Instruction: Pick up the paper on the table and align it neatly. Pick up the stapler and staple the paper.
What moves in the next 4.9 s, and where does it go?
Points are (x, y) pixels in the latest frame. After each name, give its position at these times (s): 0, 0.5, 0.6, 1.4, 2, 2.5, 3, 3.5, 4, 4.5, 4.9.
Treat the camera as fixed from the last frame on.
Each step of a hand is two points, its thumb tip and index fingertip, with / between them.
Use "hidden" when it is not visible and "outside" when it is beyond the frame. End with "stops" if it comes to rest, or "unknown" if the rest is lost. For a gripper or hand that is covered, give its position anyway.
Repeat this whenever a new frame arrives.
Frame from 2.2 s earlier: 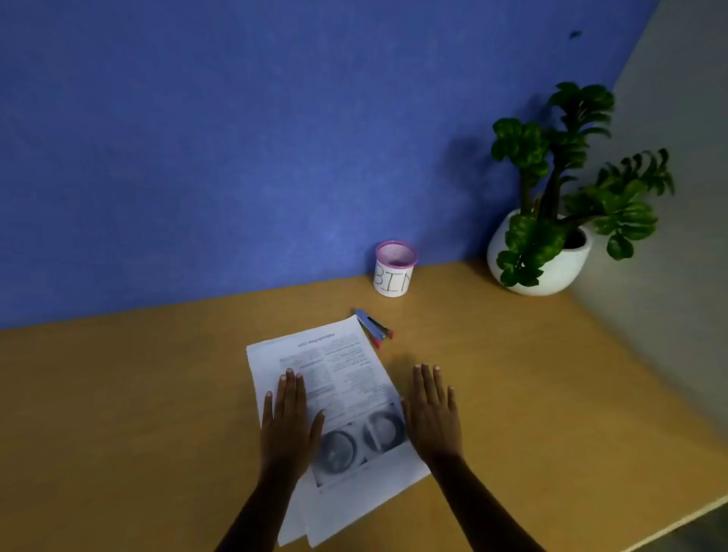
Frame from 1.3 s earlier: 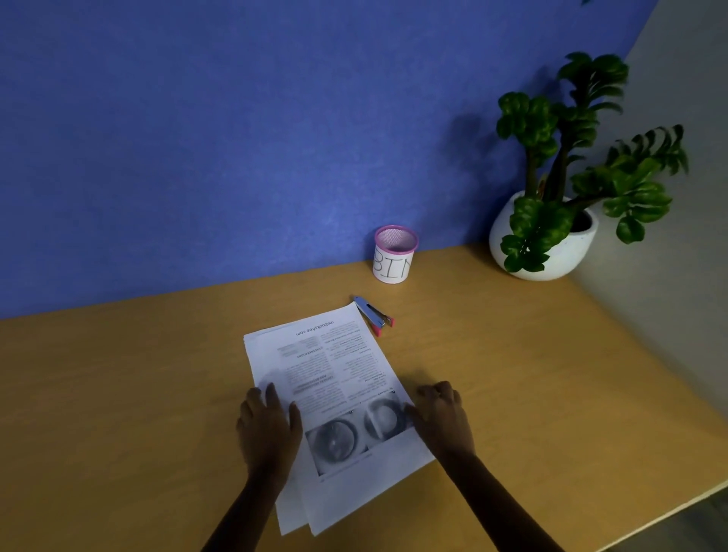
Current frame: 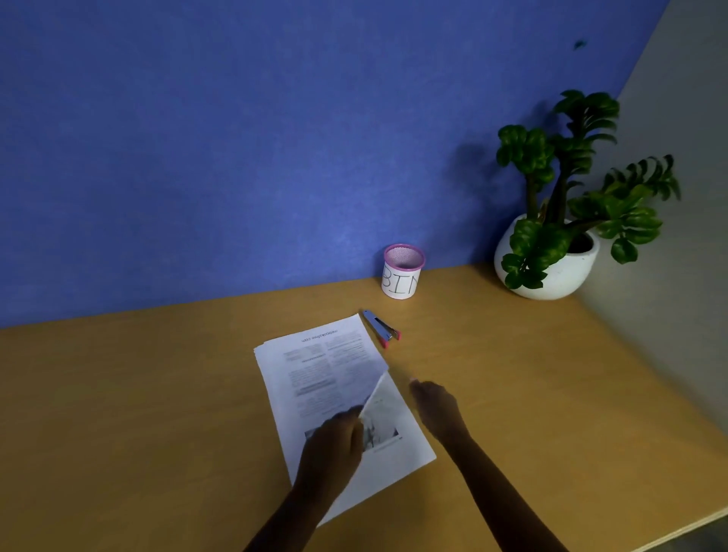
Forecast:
stack of printed white papers: (339, 410) (335, 406) (335, 404) (342, 332) (353, 322) (357, 312) (336, 340) (324, 327) (323, 333) (334, 342) (356, 347)
blue and pink stapler: (381, 328) (381, 328) (381, 328) (381, 328) (381, 328) (381, 328) (381, 328) (376, 320) (381, 324) (396, 325) (421, 299)
left hand: (369, 421)/(369, 407) (386, 442)/(378, 434) (363, 420)/(370, 422) (269, 267)/(285, 259) (310, 260)/(309, 244) (336, 261)/(345, 243) (285, 271)/(286, 267) (268, 272)/(267, 269) (275, 278)/(278, 272) (298, 279)/(303, 273) (335, 278)/(333, 264)
right hand: (407, 384)/(410, 390) (387, 406)/(398, 401) (389, 397)/(389, 386) (409, 401)/(388, 379) (380, 351)/(383, 325) (324, 324)/(340, 273) (393, 351)/(394, 326) (380, 346)/(377, 326) (385, 343)/(385, 332) (397, 341)/(391, 337) (412, 304)/(390, 296)

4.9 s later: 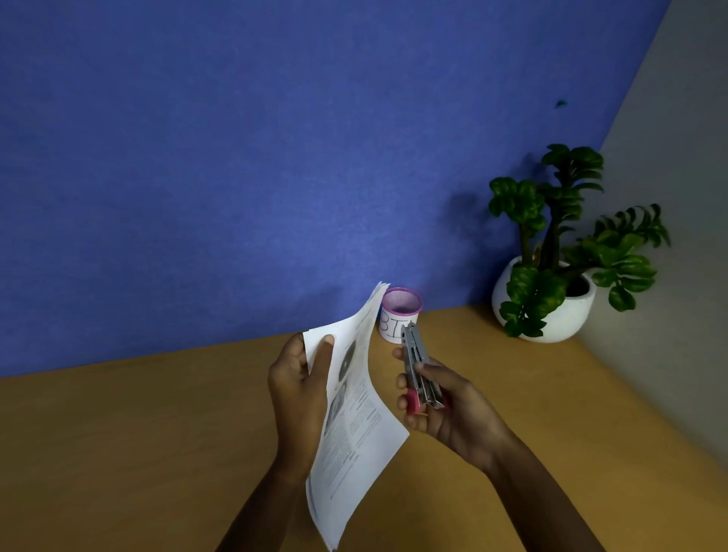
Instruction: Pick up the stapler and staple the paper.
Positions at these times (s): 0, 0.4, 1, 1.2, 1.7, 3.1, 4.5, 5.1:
stack of printed white papers: (353, 412) (365, 428) (382, 453) (383, 455) (378, 458) (384, 456) (393, 464) (385, 456)
blue and pink stapler: (420, 370) (411, 425) (457, 460) (461, 463) (456, 467) hidden hidden hidden
left hand: (331, 337)/(329, 322) (352, 337)/(371, 345) (379, 347)/(393, 346) (378, 345)/(395, 354) (376, 343)/(381, 336) (395, 338)/(397, 372) (367, 325)/(389, 331) (378, 327)/(387, 329)
right hand: (411, 364)/(388, 355) (385, 374)/(369, 364) (399, 366)/(384, 354) (396, 362)/(385, 351) (390, 360)/(373, 349) (430, 331)/(410, 365) (403, 362)/(376, 375) (414, 358)/(379, 364)

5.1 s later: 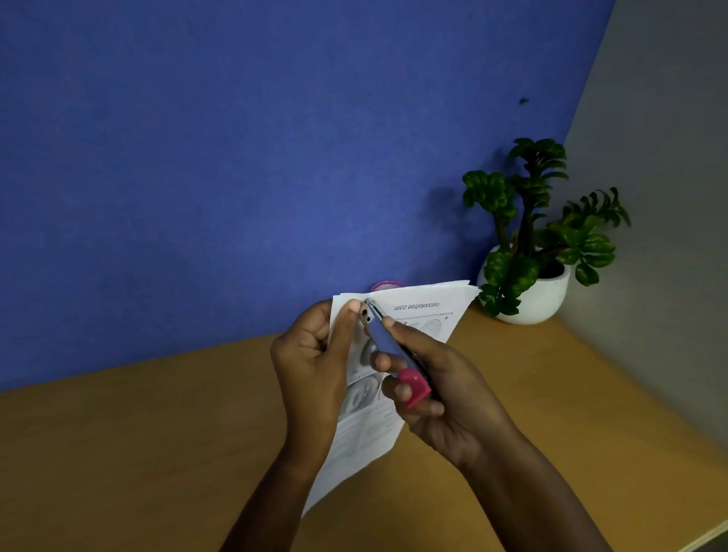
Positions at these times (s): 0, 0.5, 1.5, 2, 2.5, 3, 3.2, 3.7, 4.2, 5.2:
stack of printed white papers: (370, 404) (369, 406) (383, 376) (387, 406) (377, 399) (370, 410) (371, 406) (368, 380) (373, 372) (374, 371)
blue and pink stapler: (395, 353) (395, 354) (415, 344) (410, 292) (420, 303) (412, 329) (411, 324) (400, 316) (397, 310) (391, 317)
left hand: (359, 299)/(366, 299) (356, 301)/(363, 301) (341, 276)/(338, 312) (375, 293)/(385, 296) (363, 292)/(371, 297) (369, 297)/(376, 302) (371, 296)/(380, 300) (367, 278)/(368, 288) (366, 271)/(368, 280) (364, 278)/(361, 291)
right hand: (389, 321)/(361, 329) (380, 321)/(358, 328) (408, 322)/(385, 336) (376, 298)/(389, 275) (393, 295)/(397, 264) (386, 313)/(390, 291) (387, 307)/(388, 288) (383, 287)/(387, 284) stops

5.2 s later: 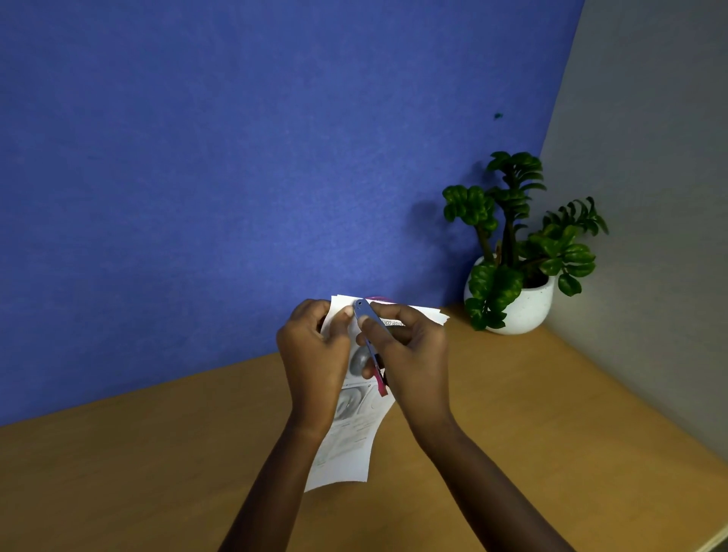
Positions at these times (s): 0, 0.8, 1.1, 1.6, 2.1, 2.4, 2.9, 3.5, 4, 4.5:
stack of printed white papers: (358, 398) (343, 398) (363, 405) (354, 411) (354, 415) (353, 419) (357, 417) (360, 418) (375, 408) (396, 388)
blue and pink stapler: (373, 341) (388, 339) (384, 336) (385, 339) (383, 340) (382, 342) (381, 339) (397, 339) (391, 336) (404, 303)
left hand: (345, 302)/(342, 315) (337, 292)/(338, 315) (344, 297)/(353, 309) (351, 302)/(357, 307) (349, 306)/(356, 317) (349, 305)/(354, 313) (349, 308)/(353, 317) (340, 309)/(348, 324) (332, 311)/(338, 321) (330, 320)/(334, 322)
right hand: (364, 313)/(367, 304) (378, 310)/(368, 308) (370, 306)/(368, 302) (370, 312)/(367, 305) (366, 316)/(368, 301) (369, 315)/(367, 306) (372, 309)/(365, 306) (387, 319)/(373, 321) (339, 358)/(356, 312) (383, 326)/(367, 316)

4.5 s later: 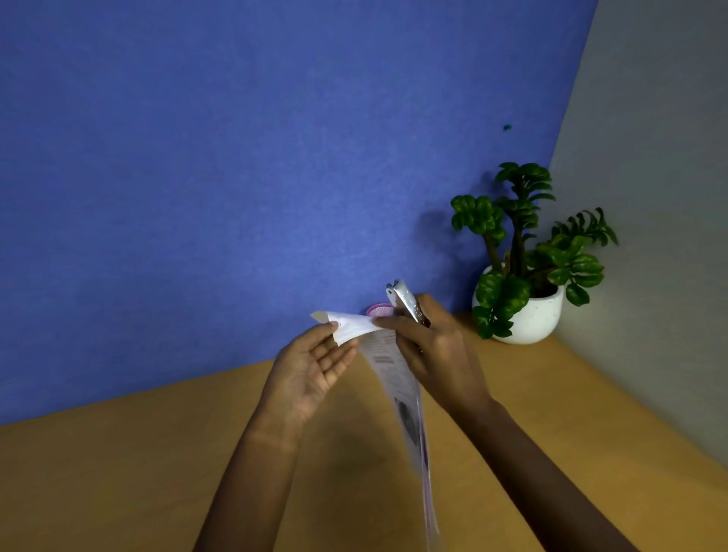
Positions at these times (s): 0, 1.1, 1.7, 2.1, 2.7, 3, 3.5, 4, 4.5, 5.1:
stack of printed white papers: (400, 393) (366, 398) (308, 389) (313, 394) (306, 393) (299, 396) (300, 401) (342, 364) (323, 376) (310, 390)
blue and pink stapler: (409, 310) (396, 353) (399, 347) (393, 348) (393, 355) (391, 360) (390, 359) (404, 390) (397, 350) (386, 355)
left hand: (337, 325)/(341, 326) (356, 333)/(364, 331) (358, 325)/(363, 313) (366, 334)/(368, 324) (361, 334)/(363, 324) (358, 337)/(361, 329) (360, 340)/(363, 330) (345, 306)/(347, 302) (356, 318)/(362, 310) (360, 327)/(366, 315)
right hand: (389, 331)/(373, 321) (370, 331)/(372, 331) (367, 319)/(369, 327) (366, 318)/(374, 327) (368, 327)/(375, 336) (370, 334)/(363, 343) (374, 332)/(368, 344) (391, 366)/(383, 368) (378, 320)/(377, 327) (367, 327)/(371, 326)

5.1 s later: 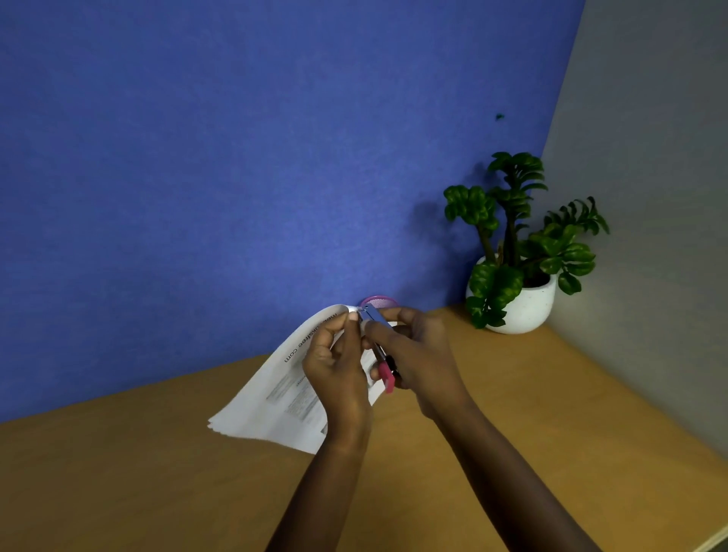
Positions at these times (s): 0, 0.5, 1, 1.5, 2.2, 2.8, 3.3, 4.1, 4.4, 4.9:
stack of printed white papers: (305, 381) (295, 390) (359, 355) (360, 373) (365, 398) (360, 387) (362, 392) (370, 411) (368, 415) (350, 413)
blue and pink stapler: (380, 345) (376, 342) (402, 356) (411, 311) (411, 300) (397, 321) (398, 323) (406, 328) (407, 329) (394, 314)
left hand: (354, 318)/(359, 306) (356, 315)/(359, 307) (336, 304)/(346, 303) (348, 283)/(359, 291) (366, 295)/(372, 301) (365, 288)/(369, 299) (370, 292)/(374, 297) (379, 301)/(368, 323) (382, 302)/(379, 319) (375, 309)/(373, 327)
right hand: (361, 318)/(364, 316) (365, 315)/(354, 321) (395, 336)/(393, 313) (377, 301)/(376, 288) (383, 285)/(386, 297) (379, 295)/(386, 285) (379, 298)/(382, 295) (388, 299)/(391, 298) (390, 300)/(388, 292) (386, 309)/(386, 305)

